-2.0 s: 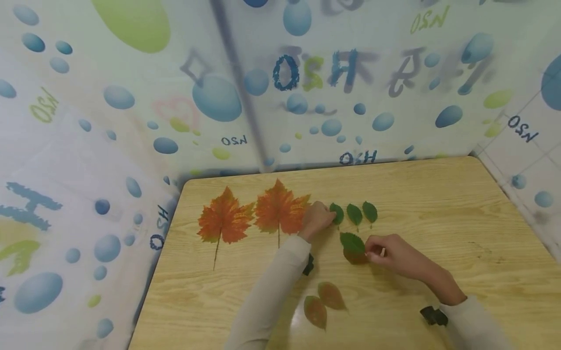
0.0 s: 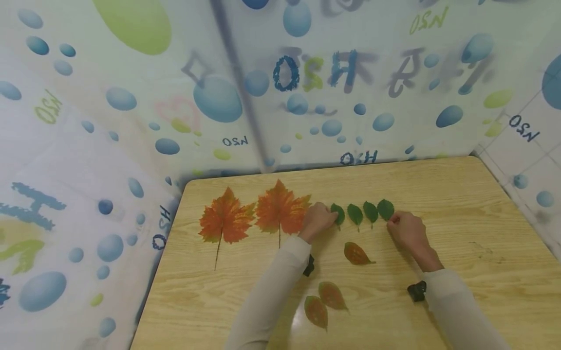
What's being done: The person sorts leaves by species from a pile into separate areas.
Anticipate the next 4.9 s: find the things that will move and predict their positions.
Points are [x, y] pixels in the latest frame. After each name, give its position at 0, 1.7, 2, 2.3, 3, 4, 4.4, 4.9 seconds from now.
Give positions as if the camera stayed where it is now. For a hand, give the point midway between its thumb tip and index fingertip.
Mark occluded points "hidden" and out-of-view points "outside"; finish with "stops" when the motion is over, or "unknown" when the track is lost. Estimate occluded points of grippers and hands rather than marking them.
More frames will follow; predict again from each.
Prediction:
reddish-brown oval leaf: [355, 254] [354, 253] [360, 247] [375, 241] [398, 236] stops
left hand: [327, 218] [327, 218] [326, 219] [326, 218] [326, 218] [314, 244] [305, 286] [302, 301]
right hand: [386, 225] [358, 258] [363, 255] [377, 249] [399, 242] stops

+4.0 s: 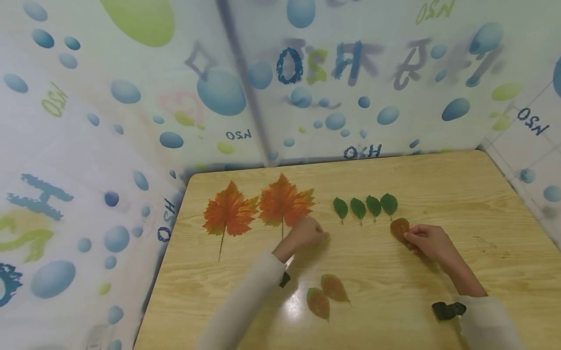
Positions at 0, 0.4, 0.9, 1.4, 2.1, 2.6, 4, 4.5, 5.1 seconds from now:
orange leaf with green edges: [318, 303] [318, 303] [318, 303] [318, 289] [351, 242] stops
left hand: [316, 238] [307, 279] [304, 293] [303, 278] [334, 232] stops

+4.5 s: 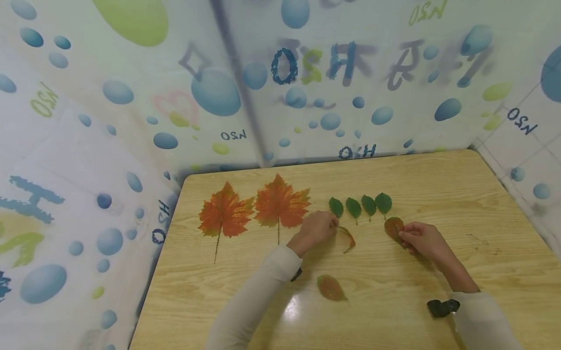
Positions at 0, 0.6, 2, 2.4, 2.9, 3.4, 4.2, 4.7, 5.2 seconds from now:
reddish-brown oval leaf: [394, 228] [395, 228] [394, 228] [394, 228] [394, 228] [394, 228] [390, 233] [372, 238] [364, 239]
orange leaf with green edges: [330, 288] [330, 288] [330, 288] [336, 269] [333, 241] stops
left hand: [331, 228] [331, 228] [318, 279] [321, 258] [320, 230] stops
right hand: [395, 233] [395, 232] [395, 232] [395, 232] [395, 232] [395, 232] [390, 237] [373, 241] [366, 241]

